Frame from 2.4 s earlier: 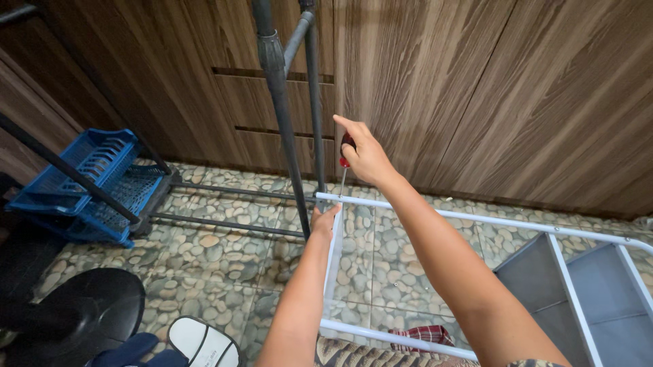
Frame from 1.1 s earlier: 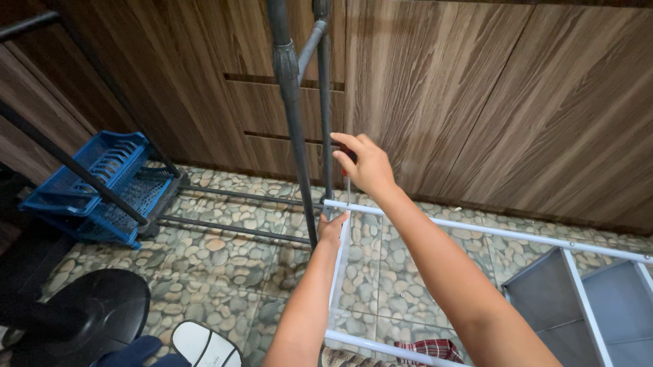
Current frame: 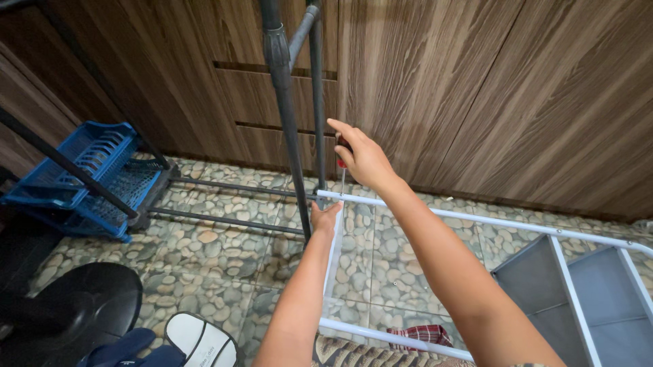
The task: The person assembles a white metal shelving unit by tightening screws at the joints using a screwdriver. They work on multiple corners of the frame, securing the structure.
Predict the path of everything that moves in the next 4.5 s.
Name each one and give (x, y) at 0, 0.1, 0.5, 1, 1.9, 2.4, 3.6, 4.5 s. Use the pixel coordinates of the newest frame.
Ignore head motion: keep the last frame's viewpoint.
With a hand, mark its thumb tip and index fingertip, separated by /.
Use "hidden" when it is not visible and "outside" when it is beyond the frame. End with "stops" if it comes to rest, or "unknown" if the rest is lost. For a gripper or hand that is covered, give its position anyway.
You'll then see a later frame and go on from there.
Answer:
left hand: (342, 203)/(313, 200) (342, 204)/(313, 199) (342, 203)/(321, 196) (342, 201)/(344, 201) (342, 201)/(336, 206) stops
right hand: (338, 149)/(332, 124) (335, 148)/(336, 129) (341, 146)/(336, 119) (334, 135)/(348, 126) (335, 155)/(343, 122) (335, 146)/(347, 116) (332, 143)/(333, 121) (326, 152)/(329, 135)

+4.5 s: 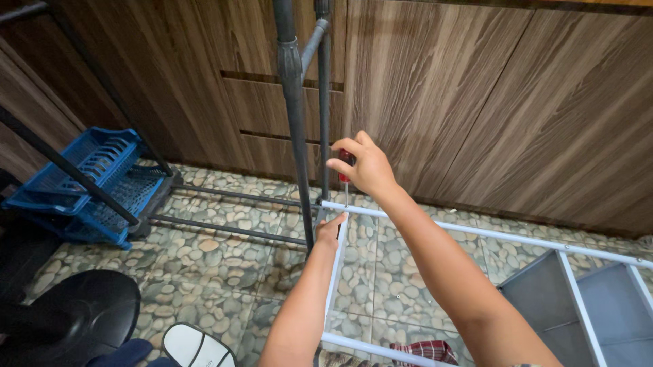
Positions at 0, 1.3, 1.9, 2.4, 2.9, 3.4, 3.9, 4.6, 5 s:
right hand: (332, 165)/(334, 147) (340, 161)/(334, 143) (336, 164)/(336, 149) (338, 162)/(348, 150) (335, 163)/(352, 154) (349, 164)/(343, 142) (341, 164)/(345, 147) (342, 166)/(342, 152) (342, 171)/(340, 153)

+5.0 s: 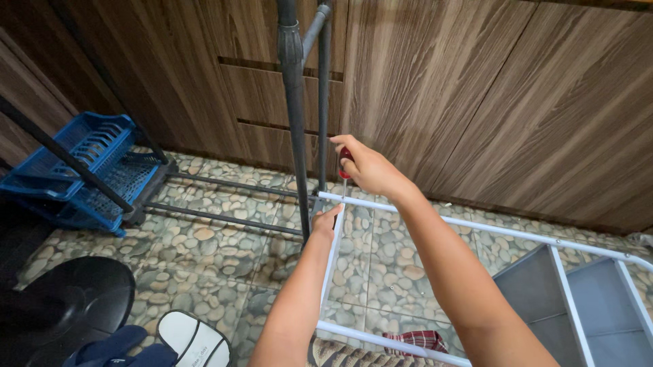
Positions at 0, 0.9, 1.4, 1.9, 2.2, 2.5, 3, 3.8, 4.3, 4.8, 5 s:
red and black screwdriver: (345, 172) (351, 168) (369, 163) (359, 165) (363, 163) (355, 165) (342, 163) (343, 161) (352, 170) (361, 165) (378, 163)
white metal shelving unit: (493, 288) (483, 297) (482, 295) (481, 290) (479, 291) (484, 291) (491, 287) stops
right hand: (339, 160)/(337, 142) (336, 171)/(353, 154) (355, 146)/(366, 151) (346, 160)/(364, 150) (349, 153)/(366, 153) (355, 154)/(366, 120) (335, 150)/(335, 132) (328, 145)/(345, 133) (345, 154)/(338, 142) (356, 138)/(368, 138) (380, 148)/(389, 140)

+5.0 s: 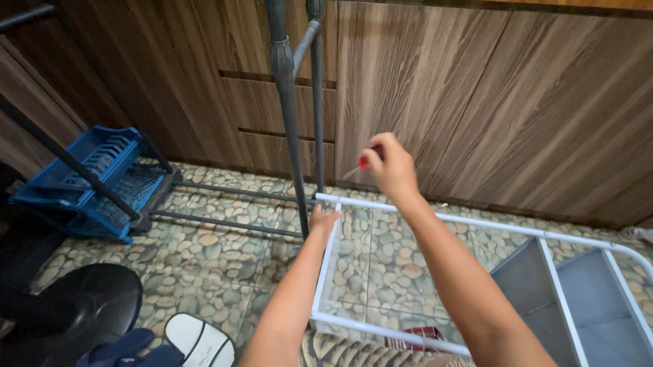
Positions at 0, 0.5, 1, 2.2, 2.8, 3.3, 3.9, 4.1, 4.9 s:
red and black screwdriver: (364, 163) (561, 343) outside hidden hidden hidden outside outside outside
white metal shelving unit: (483, 285) (468, 296) (468, 302) (465, 288) (473, 271) (475, 259) (463, 257) (463, 260) (458, 253)
left hand: (342, 211)/(321, 202) (330, 285)/(321, 258) (354, 301)/(350, 280) (343, 311)/(344, 311) (346, 263)/(348, 264) (348, 231)/(348, 230) (416, 282)/(410, 272) (416, 277)/(411, 270) (498, 336)/(463, 302)
right hand: (365, 149)/(373, 142) (600, 310)/(594, 312) (646, 366)/(633, 358) (544, 305)/(555, 303) (544, 300)/(559, 301) (555, 289)/(565, 299) outside outside outside

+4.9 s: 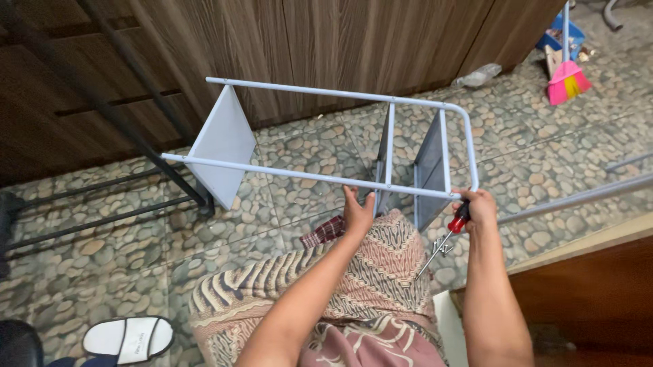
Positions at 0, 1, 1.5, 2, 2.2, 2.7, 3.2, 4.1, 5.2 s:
red and black screwdriver: (456, 224) (443, 235) (484, 223) (471, 183) (467, 170) (458, 140) (455, 109) (420, 76) (312, 176)
white metal shelving unit: (326, 146) (323, 144) (318, 144) (319, 158) (315, 161) (314, 157) (315, 154) (314, 156) (341, 150)
left hand: (373, 195)/(345, 183) (362, 199)/(361, 176) (370, 184)/(364, 164) (388, 131)/(384, 106) (390, 128)/(387, 106) (385, 111)/(387, 109) (388, 109)/(387, 107) (383, 112)/(385, 107) (305, 199)/(307, 193)
right hand: (464, 191)/(465, 190) (445, 197)/(445, 199) (468, 176)/(487, 157) (431, 130)/(433, 116) (433, 135)/(435, 121) (439, 119)/(435, 119) (447, 72)/(446, 65) (440, 47)/(440, 43) (475, 179)/(499, 169)

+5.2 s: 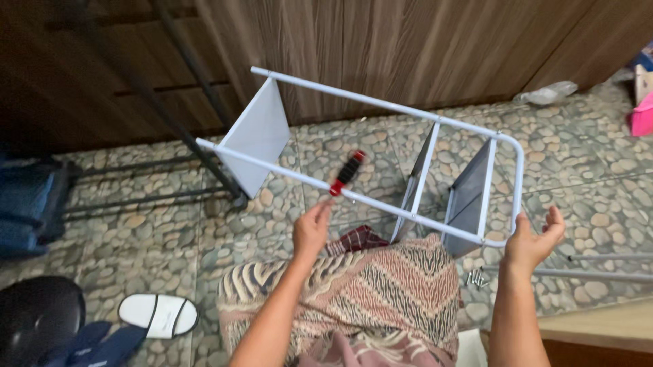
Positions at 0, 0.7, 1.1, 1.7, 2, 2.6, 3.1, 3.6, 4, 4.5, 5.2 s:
red and black screwdriver: (338, 187) (231, 145) (234, 147) (259, 160) (264, 172) (265, 202) (205, 182) (204, 200) (293, 172) (386, 175) (311, 165)
white metal shelving unit: (372, 163) (369, 163) (367, 160) (373, 153) (371, 157) (368, 173) (367, 173) (368, 184) (357, 188) (365, 179) (365, 179)
small metal screw: hidden hidden hidden hidden hidden hidden hidden hidden hidden (480, 268) (458, 260)
left hand: (328, 210)/(330, 203) (249, 159)/(257, 155) (251, 168)/(260, 164) (270, 183)/(279, 179) (271, 198)/(281, 193) (269, 230)/(282, 228) (205, 211)/(203, 213) (204, 231)/(207, 235) (282, 198)/(280, 198) (369, 196)/(365, 196) (299, 192)/(300, 191)
right hand: (518, 216)/(549, 209) (491, 226)/(506, 220) (498, 219)/(511, 210) (520, 197)/(533, 190) (521, 197)/(559, 194) (461, 192)/(473, 177) (444, 200)/(455, 177) (447, 203)/(455, 183) (462, 203)/(468, 183) (484, 266)/(482, 264) (451, 259)/(453, 250)

